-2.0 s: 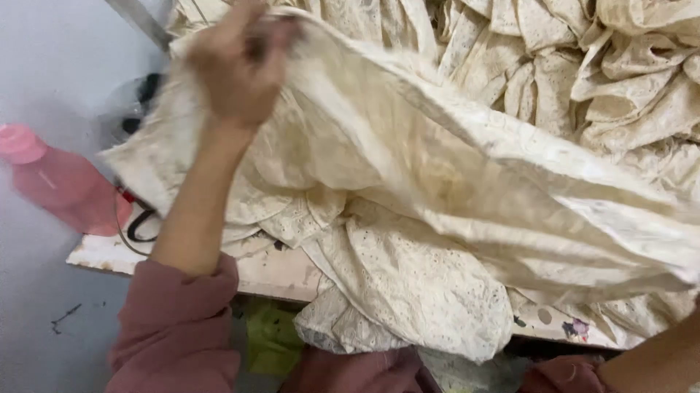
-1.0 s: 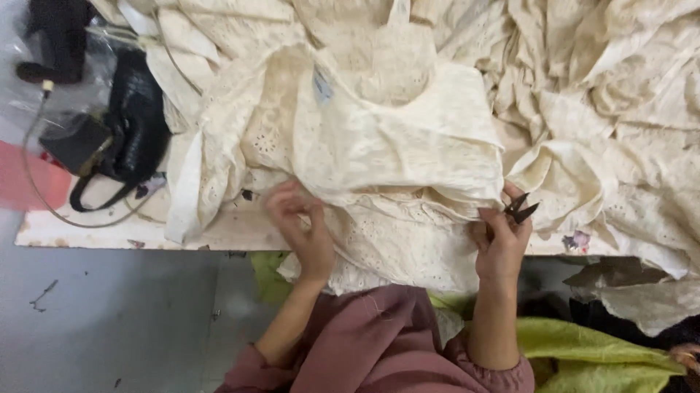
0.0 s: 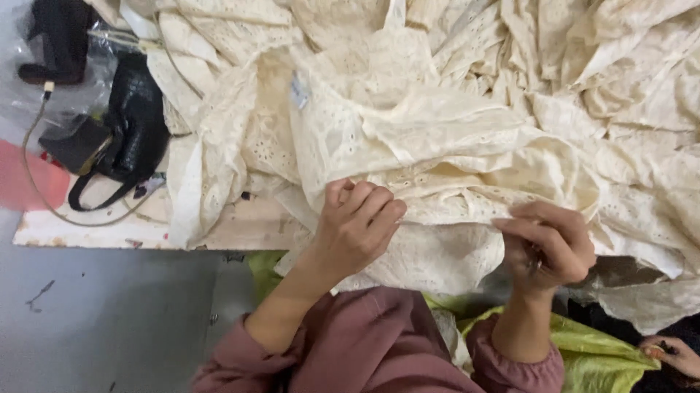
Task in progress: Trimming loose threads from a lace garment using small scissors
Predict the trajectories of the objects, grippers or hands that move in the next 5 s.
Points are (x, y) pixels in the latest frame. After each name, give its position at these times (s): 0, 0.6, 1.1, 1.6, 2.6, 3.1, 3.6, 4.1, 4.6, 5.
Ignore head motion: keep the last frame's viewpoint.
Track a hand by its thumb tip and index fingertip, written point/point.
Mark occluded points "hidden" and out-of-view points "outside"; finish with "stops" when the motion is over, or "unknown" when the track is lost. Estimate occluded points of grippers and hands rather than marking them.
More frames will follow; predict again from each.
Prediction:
cream lace garment: (383, 158) (384, 165) (381, 167) (378, 167) (403, 173) (414, 177) (429, 169) (428, 168) (408, 188) (391, 193)
small black thread scissors: (536, 260) (462, 286) (474, 258) (472, 271) (596, 190) (605, 264) (595, 282) (615, 322) (685, 218) (490, 193)
left hand: (387, 195)/(394, 212) (402, 210)/(406, 233) (393, 214)/(401, 234) (375, 217)/(400, 233) (460, 244)/(449, 195) (436, 232)/(432, 251) (454, 221)/(449, 210) (453, 220)/(448, 210) (304, 169)/(294, 131) (365, 169)/(372, 143)
right hand: (504, 212)/(501, 217) (455, 224)/(451, 230) (463, 276)/(483, 252) (474, 277)/(486, 264) (567, 172)/(545, 183) (558, 225)/(579, 220) (535, 240)/(536, 231) (550, 284)/(533, 295) (682, 181)/(683, 195) (466, 169)/(448, 170)

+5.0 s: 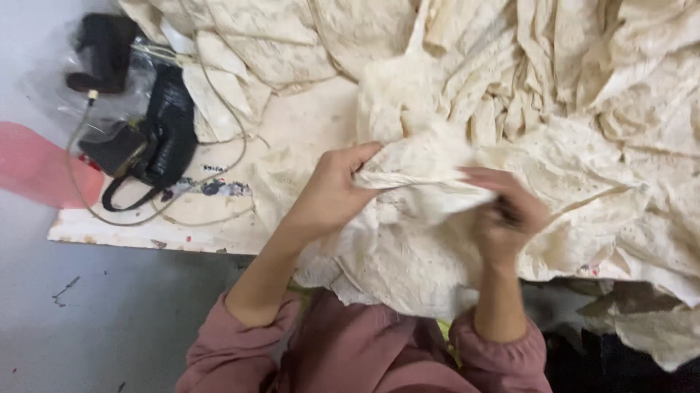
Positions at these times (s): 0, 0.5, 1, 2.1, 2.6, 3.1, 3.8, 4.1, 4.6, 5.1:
cream lace garment: (410, 207) (421, 206) (437, 204) (458, 178) (460, 182) (460, 176) (427, 204) (440, 207) (420, 222) (383, 221)
small black thread scissors: (505, 212) (661, 196) (646, 216) (484, 284) (529, 335) (459, 250) (577, 204) (491, 287) (546, 275) (419, 159)
left hand: (387, 184)/(395, 160) (363, 177)/(359, 186) (350, 140)/(323, 116) (423, 217)/(422, 238) (420, 254)/(418, 267) (416, 259)/(434, 256) (276, 226)/(282, 220) (414, 208)/(412, 180) (351, 226)/(344, 219) (323, 225)/(337, 216)
right hand: (482, 188)/(465, 188) (624, 162)/(629, 147) (618, 193)/(619, 188) (450, 270)/(462, 267) (488, 332)/(474, 305) (453, 258)/(469, 244) (557, 193)/(597, 187) (462, 276)/(485, 258) (524, 249)/(532, 237) (396, 172)/(402, 154)

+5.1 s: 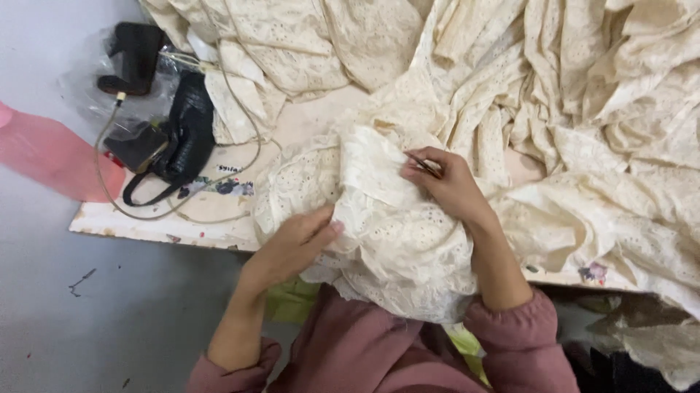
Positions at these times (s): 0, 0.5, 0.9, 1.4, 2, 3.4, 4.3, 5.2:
cream lace garment: (388, 224) (414, 240) (399, 249) (406, 205) (403, 218) (399, 165) (388, 217) (382, 200)
small black thread scissors: (424, 165) (537, 225) (532, 270) (604, 246) (636, 246) (680, 249) (530, 263) (481, 259)
left hand: (330, 225)/(344, 218) (380, 179)/(394, 168) (428, 218)/(451, 139) (291, 139)/(290, 149) (238, 110)/(240, 113) (244, 61)/(201, 56) (313, 205)/(311, 228) (404, 272)/(383, 230)
right hand: (403, 176)/(408, 159) (489, 232)/(491, 214) (481, 274)/(481, 250) (598, 220)/(593, 224) (598, 218)/(589, 218) (690, 271)/(648, 230) (493, 272)/(492, 261) (427, 257)/(428, 246)

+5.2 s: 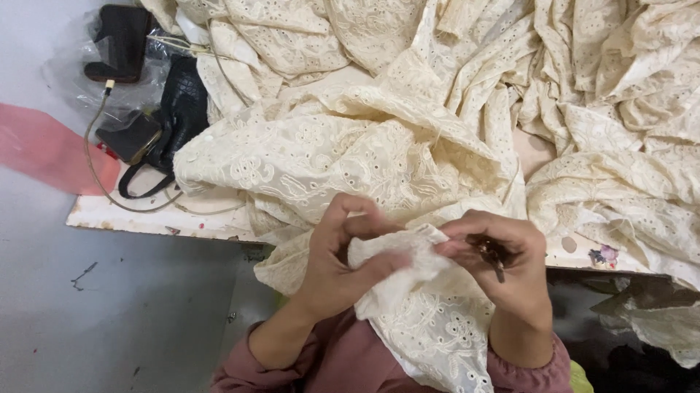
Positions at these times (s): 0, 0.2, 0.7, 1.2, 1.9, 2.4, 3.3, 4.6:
cream lace garment: (383, 191) (369, 192) (368, 199) (378, 206) (342, 180) (380, 176) (370, 200) (366, 162)
small black thread scissors: (489, 251) (494, 260) (514, 192) (663, 211) (487, 251) outside (546, 247) (544, 239)
left hand: (408, 267)/(384, 224) (400, 246)/(405, 228) (196, 334)/(217, 330) (274, 145)/(273, 150) outside outside (341, 79)/(367, 115) (411, 218)/(402, 222)
right hand: (431, 250)/(432, 239) (441, 264)/(440, 239) (527, 170)/(515, 154) (608, 192)/(602, 186) (450, 273)/(471, 277) (678, 167)/(693, 166) (500, 258)/(501, 256) (506, 239)/(542, 199)

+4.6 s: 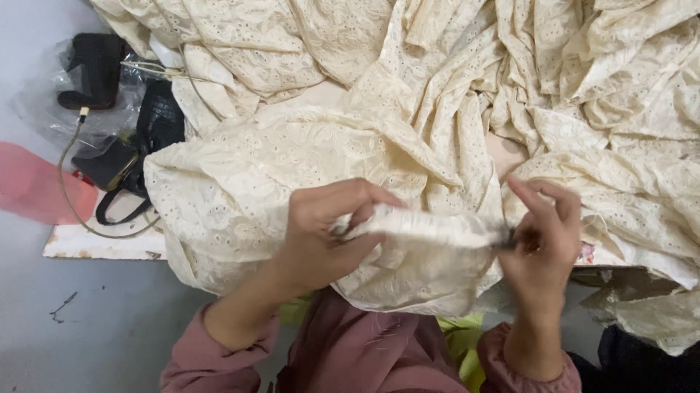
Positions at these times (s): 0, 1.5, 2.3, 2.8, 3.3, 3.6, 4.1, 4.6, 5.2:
cream lace garment: (339, 175) (317, 196) (326, 197) (326, 186) (325, 187) (324, 188) (362, 221) (357, 222) (359, 237)
small black thread scissors: (516, 239) (532, 241) (559, 248) (537, 221) (487, 226) (454, 243) (487, 254) (461, 316) (554, 258)
left hand: (384, 227)/(374, 232) (418, 218)/(419, 217) (445, 257)/(453, 232) (435, 239)/(477, 214) (443, 245)/(482, 198) (445, 245)/(483, 189) (357, 162)/(375, 169) (338, 157)/(350, 141) (381, 179)/(391, 181)
right hand: (481, 242)/(511, 201) (485, 234)/(496, 205) (515, 224)/(500, 237) (534, 234)/(522, 196) (475, 238)/(478, 228) (455, 250)/(459, 240) (449, 271)/(448, 260) (429, 312)/(430, 257) (505, 258)/(512, 248)

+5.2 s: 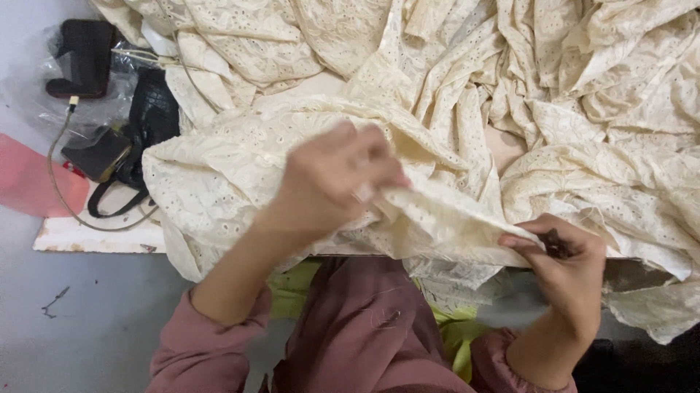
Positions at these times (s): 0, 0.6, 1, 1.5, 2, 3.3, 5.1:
cream lace garment: (361, 224) (342, 203) (317, 174) (344, 175) (351, 183) (365, 185) (385, 56)
small black thread scissors: (556, 245) (584, 252) (552, 251) (689, 319) (567, 264) outside hidden
left hand: (385, 163)/(396, 165) (373, 177)/(377, 145) (401, 196)/(402, 223) (442, 209)/(446, 230) (508, 258)/(498, 251) (483, 205)/(470, 230) outside
right hand: (506, 245)/(514, 235) (557, 244)/(544, 247) (517, 232)/(538, 210) (602, 275)/(596, 295) (511, 246)/(506, 246) (651, 214)/(682, 210) outside

